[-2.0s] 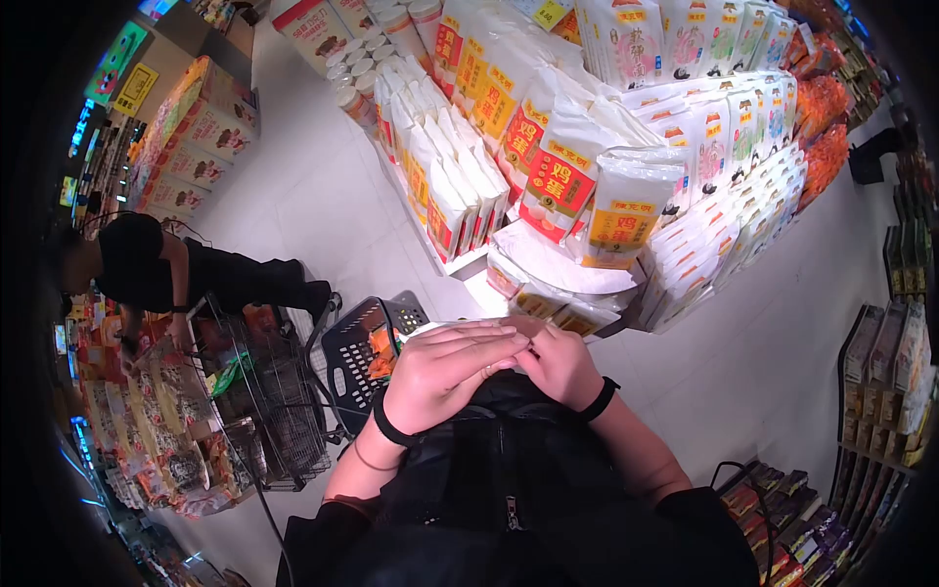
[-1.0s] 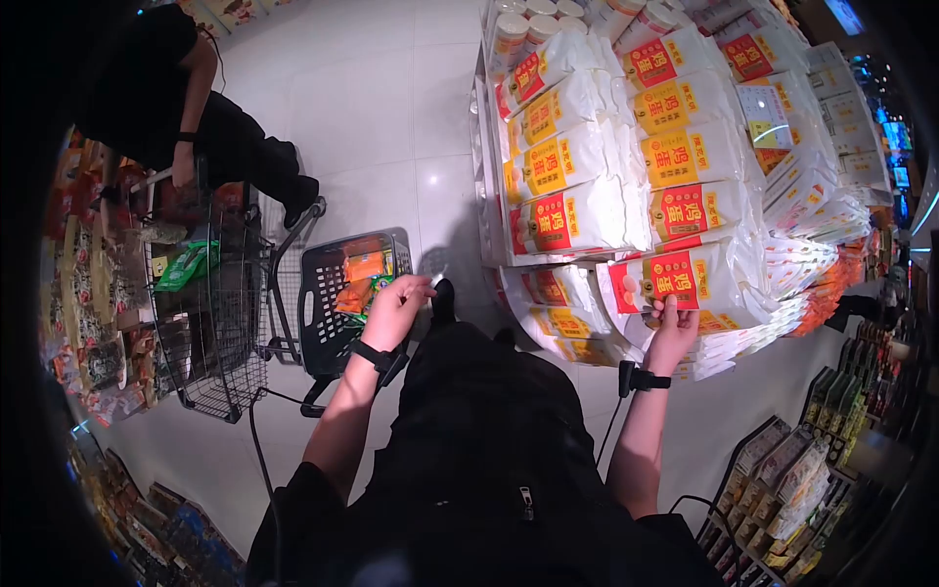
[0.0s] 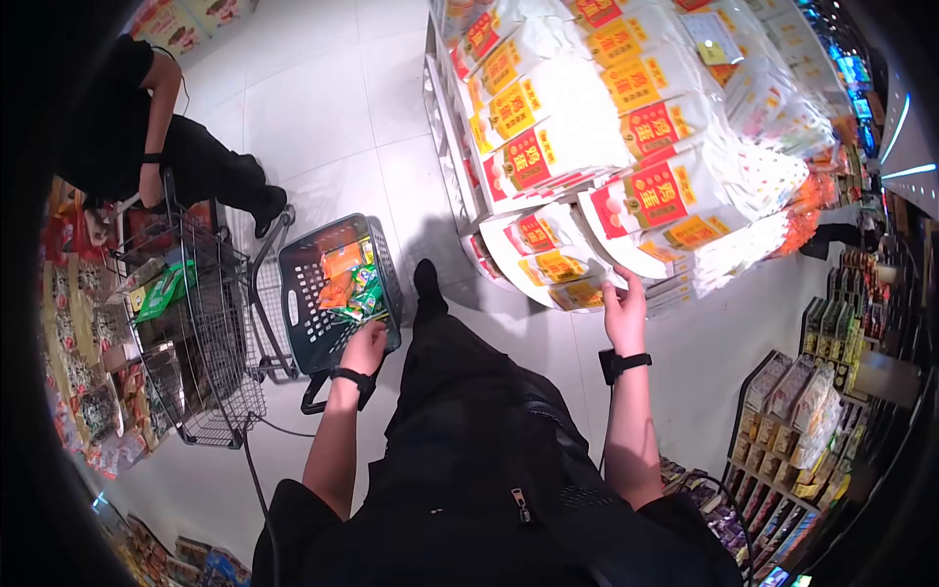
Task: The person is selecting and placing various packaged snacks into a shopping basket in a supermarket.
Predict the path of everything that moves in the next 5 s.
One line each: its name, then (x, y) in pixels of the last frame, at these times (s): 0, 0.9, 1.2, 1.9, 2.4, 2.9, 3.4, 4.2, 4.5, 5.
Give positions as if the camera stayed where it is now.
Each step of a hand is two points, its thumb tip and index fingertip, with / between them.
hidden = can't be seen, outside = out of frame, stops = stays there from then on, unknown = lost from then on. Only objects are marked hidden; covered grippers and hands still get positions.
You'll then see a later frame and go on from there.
white egg noodle bag with red label: (656, 195) (656, 195) (656, 195) (664, 192) (695, 196) (702, 193) (698, 190) (661, 179) stops
left hand: (384, 334)/(382, 328) (555, 390)/(541, 359) (623, 288)/(610, 274) (636, 199)/(626, 202) (718, 157)/(713, 148) (703, 136)/(698, 135) (700, 136)/(692, 126) (638, 197)/(631, 206) (620, 213)/(615, 212) (560, 263)/(561, 262)
right hand: (607, 284)/(617, 271) (598, 427)/(597, 419) (596, 407)/(596, 396) (732, 234)/(730, 229) (741, 213)/(744, 213) (745, 207)/(746, 207) (751, 197)/(749, 193) (753, 223)/(753, 216) (704, 288)/(704, 281) (659, 314)/(664, 313)

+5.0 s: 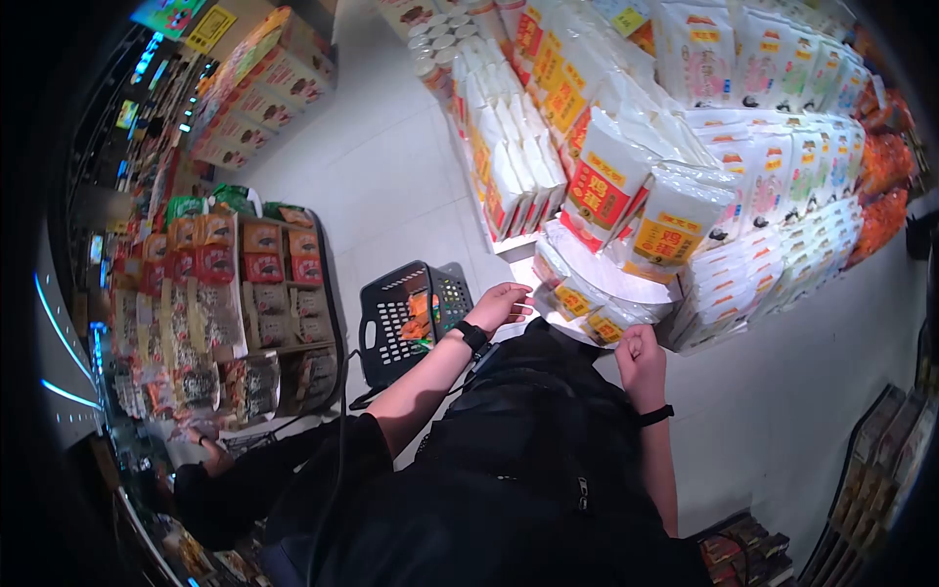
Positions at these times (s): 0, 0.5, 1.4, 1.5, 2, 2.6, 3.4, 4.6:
black wheeled shopping basket with snacks: (412, 320) (412, 320) (395, 325) (391, 322) (383, 306) (371, 265) (368, 219) (359, 204)
left hand: (522, 293)/(530, 292) (407, 420)/(409, 422) (386, 389)/(381, 395) (380, 386)/(375, 391) (368, 361)/(366, 367) (347, 319)/(346, 326) (336, 268)/(337, 274) (300, 230)/(297, 228)
right hand: (623, 342)/(629, 341) (572, 352)/(574, 349) (418, 405)/(421, 401) (410, 401)/(414, 398) (383, 390)/(388, 390) (379, 306)/(386, 308) (378, 250)/(382, 251) (318, 266)/(324, 263)

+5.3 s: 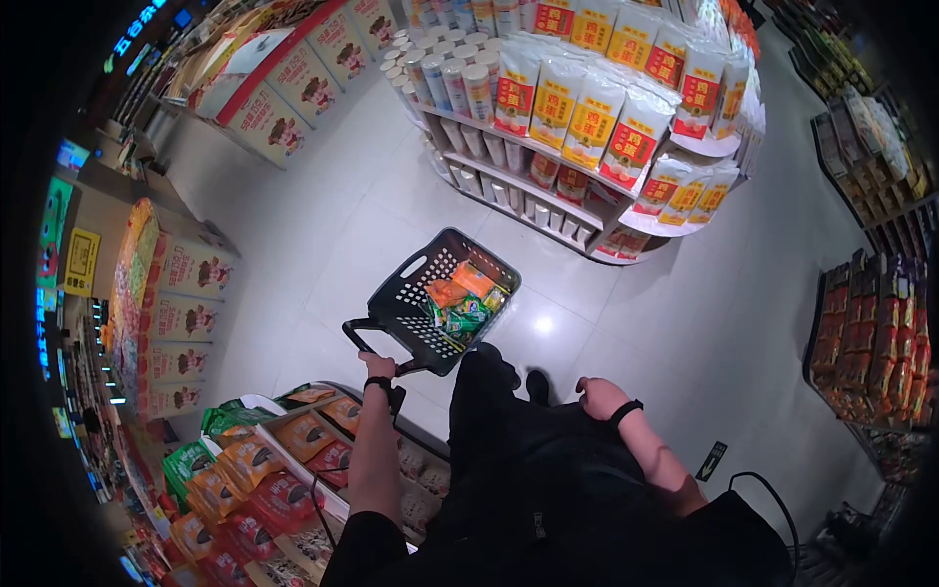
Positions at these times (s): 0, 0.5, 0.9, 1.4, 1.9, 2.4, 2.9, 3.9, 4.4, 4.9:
black wheeled shopping basket with snacks: (446, 299) (471, 262) (484, 239) (489, 231) (477, 242) (482, 271) (541, 302) (723, 375) (759, 342) (759, 308)
left hand: (389, 360)/(368, 352) (429, 307)/(411, 299) (467, 279)/(454, 280) (490, 269)/(492, 283) (447, 286)/(433, 283) (421, 264)/(409, 246) (487, 274)/(480, 256) (665, 397)/(659, 395) (650, 314)/(647, 313) (737, 347)/(742, 339)
right hand: (585, 398)/(581, 389) (578, 409)/(578, 399) (539, 412)/(542, 406) (519, 414)/(522, 407) (506, 418)/(509, 412) (510, 423)/(512, 418) (526, 442)/(527, 438) (659, 444)/(671, 435) (729, 378)/(737, 374) (748, 375)/(746, 378)

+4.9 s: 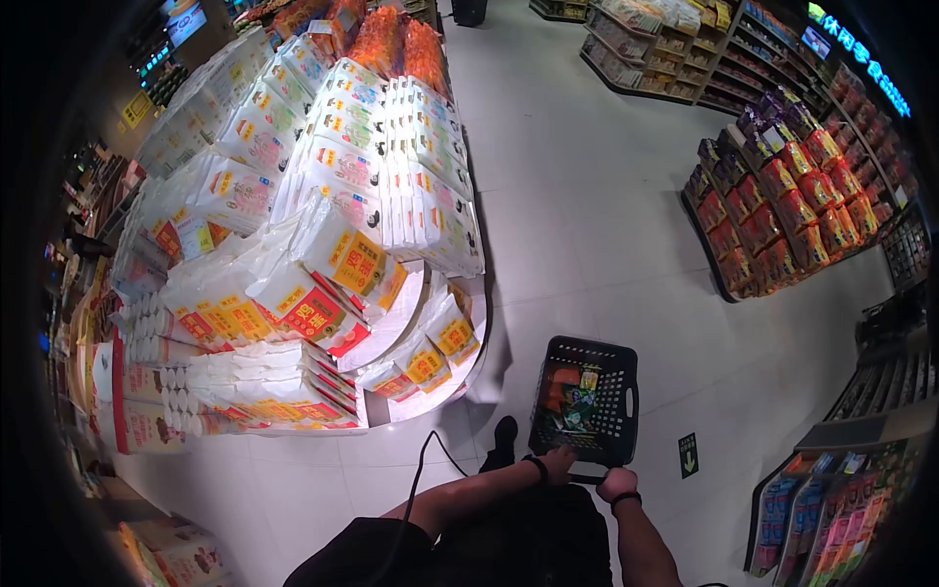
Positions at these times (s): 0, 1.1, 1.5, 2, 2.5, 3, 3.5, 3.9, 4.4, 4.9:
black wheeled shopping basket with snacks: (585, 401) (588, 276) (576, 243) (552, 190) (539, 148) (537, 114) (519, 89) (506, 77) (509, 72) (523, 86)
left hand: (567, 480)/(576, 457) (575, 343)/(572, 335) (582, 303)/(565, 286) (572, 240)/(559, 226) (557, 185)/(547, 175) (539, 140)/(534, 135) (528, 111)/(523, 106) (523, 94)/(519, 91) (524, 87)/(516, 85) (560, 106)/(554, 107)
right hand: (604, 486)/(607, 484) (604, 337)/(603, 337) (589, 293)/(592, 293) (582, 232)/(583, 233) (566, 181)/(567, 183) (552, 138)/(552, 142) (539, 107)/(539, 110) (531, 90)/(533, 93) (527, 88)/(531, 91) (565, 108)/(564, 110)

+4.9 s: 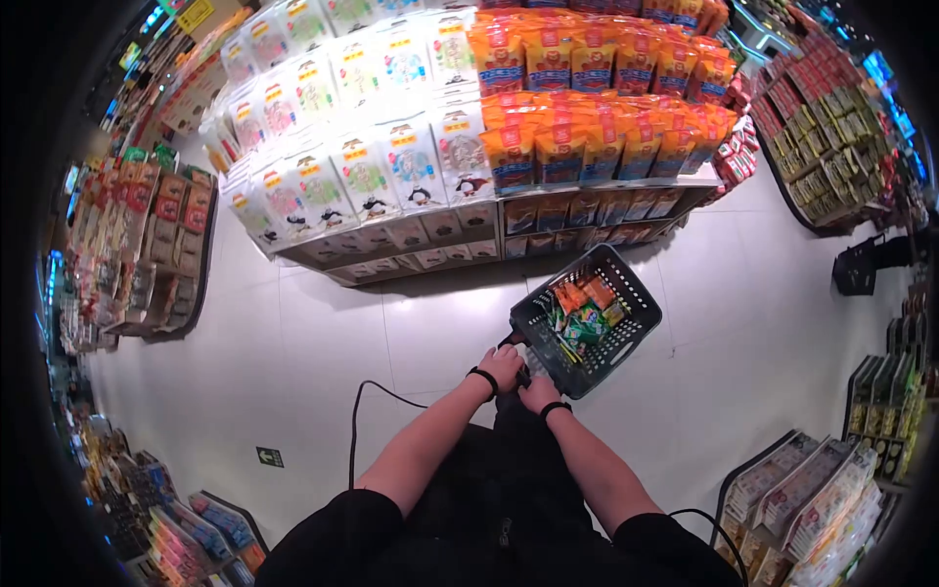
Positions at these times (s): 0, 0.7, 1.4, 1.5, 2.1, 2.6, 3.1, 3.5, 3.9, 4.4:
black wheeled shopping basket with snacks: (587, 318) (510, 396) (527, 398) (530, 402) (505, 411) (441, 432) (350, 466) (313, 476) (300, 460) (264, 437)
left hand: (514, 377)/(517, 367) (480, 464)/(485, 451) (547, 484)/(543, 468) (563, 485)/(560, 468) (571, 450)/(561, 441) (522, 460)/(514, 451) (421, 490)/(415, 481) (369, 520)/(363, 515) (359, 510)/(345, 501) (310, 493)/(303, 484)
right hand: (519, 387)/(527, 388) (495, 474)/(506, 464) (554, 482)/(559, 474) (579, 474)/(581, 469) (571, 416)/(568, 414) (513, 429)/(512, 429) (407, 463)/(405, 461) (370, 503)/(368, 495) (354, 498)/(356, 491) (301, 477)/(304, 471)

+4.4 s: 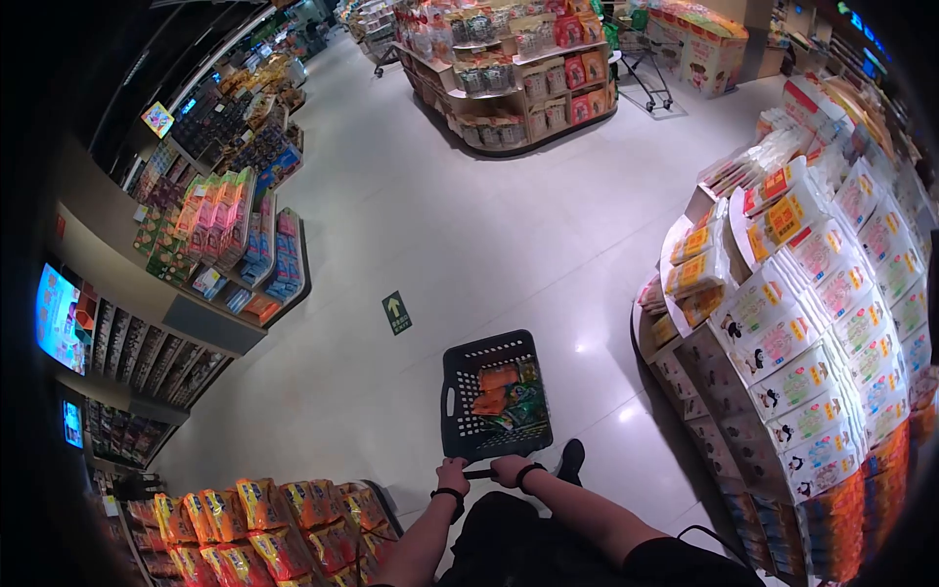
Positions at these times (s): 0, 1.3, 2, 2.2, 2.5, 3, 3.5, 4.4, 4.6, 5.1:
black wheeled shopping basket with snacks: (494, 396) (443, 291) (493, 215) (503, 198) (521, 183) (566, 170) (615, 160) (650, 145) (655, 140) (661, 152)
left hand: (461, 478)/(465, 463) (388, 328)/(392, 330) (434, 242)/(437, 242) (448, 214)/(452, 215) (470, 185)/(472, 188) (518, 158)/(519, 162) (559, 153)/(559, 157) (606, 140)/(609, 142) (613, 139)/(615, 141) (612, 137)/(617, 141)
right hand: (492, 479)/(497, 475) (395, 342)/(405, 345) (445, 250)/(452, 252) (457, 223)/(463, 225) (473, 197)/(480, 200) (515, 169)/(521, 173) (565, 157)/(570, 161) (622, 144)/(625, 144) (635, 134)/(638, 133) (734, 129)/(739, 130)

